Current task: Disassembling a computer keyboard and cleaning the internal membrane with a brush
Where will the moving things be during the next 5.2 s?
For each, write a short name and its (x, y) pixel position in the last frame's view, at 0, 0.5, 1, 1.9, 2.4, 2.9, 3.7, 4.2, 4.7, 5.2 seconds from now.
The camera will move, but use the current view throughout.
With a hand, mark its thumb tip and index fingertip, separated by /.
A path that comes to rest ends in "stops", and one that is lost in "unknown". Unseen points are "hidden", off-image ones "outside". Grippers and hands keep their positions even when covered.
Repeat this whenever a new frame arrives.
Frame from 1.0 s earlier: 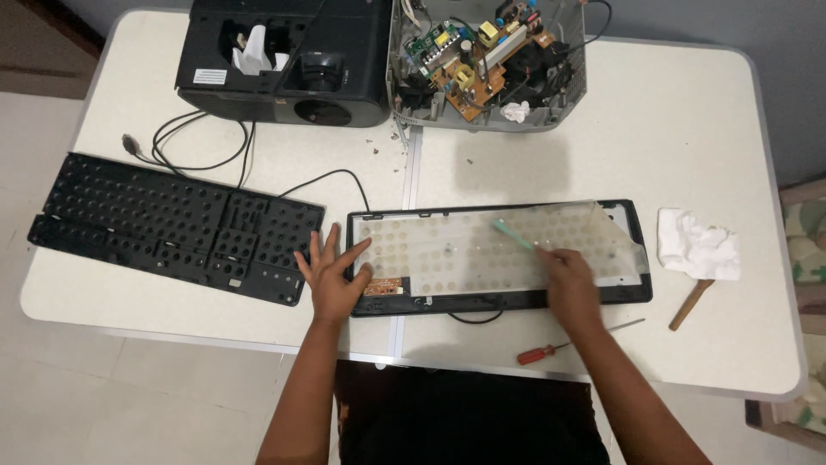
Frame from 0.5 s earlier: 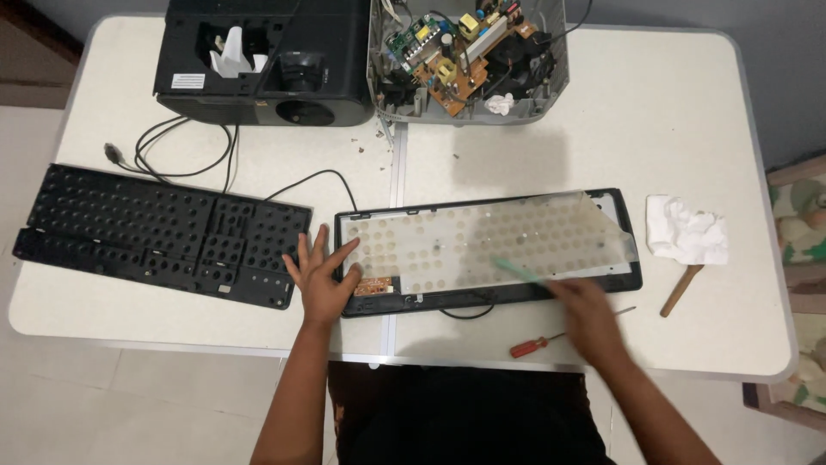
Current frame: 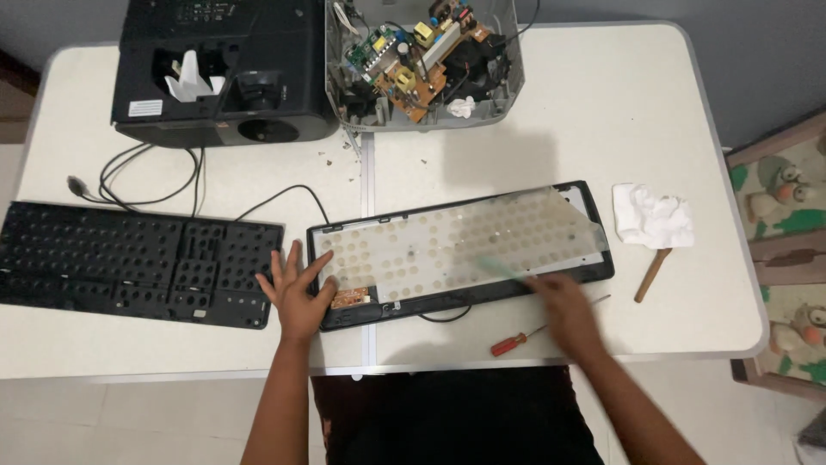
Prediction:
green toothbrush: (512, 273) (579, 235) (461, 265) (604, 249) (567, 227) (572, 214) (568, 234) (609, 245) (518, 263) (537, 276)
right hand: (544, 293)/(528, 276) (603, 263)/(589, 246) (494, 280)/(479, 272) (634, 281)/(621, 260) (599, 257)/(583, 245) (595, 242)/(590, 229) (596, 269)/(580, 245) (632, 278)/(622, 254) (536, 270)/(541, 271) (575, 306)/(556, 286)

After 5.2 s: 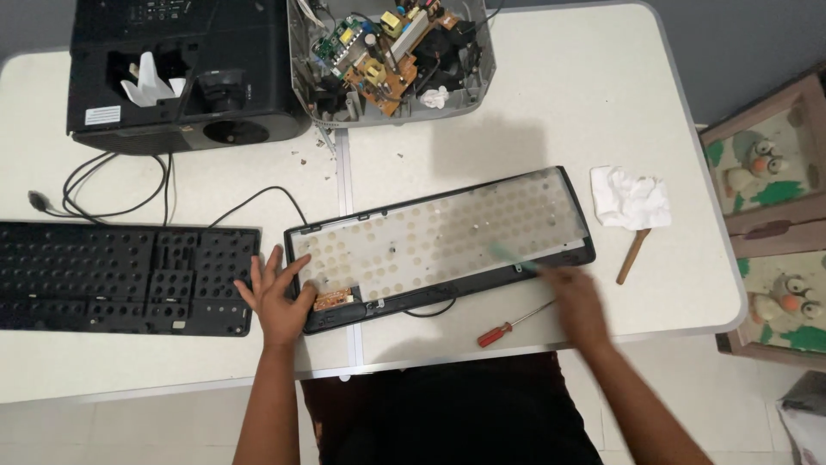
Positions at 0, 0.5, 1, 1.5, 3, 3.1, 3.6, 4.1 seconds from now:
green toothbrush: (521, 262) (564, 256) (550, 259) (546, 256) (537, 248) (514, 244) (566, 224) (566, 206)
left hand: (311, 287)/(309, 258) (305, 280)/(304, 269) (288, 273)/(295, 264) (303, 277)/(292, 251) (305, 263)/(303, 246) (303, 266)/(302, 249) stops
right hand: (559, 289)/(540, 271) (596, 286)/(581, 265) (589, 291)/(570, 269) (583, 287)/(565, 264) (568, 278)/(551, 254) (545, 272)/(529, 250) (590, 252)/(577, 241) (589, 234)/(578, 218)

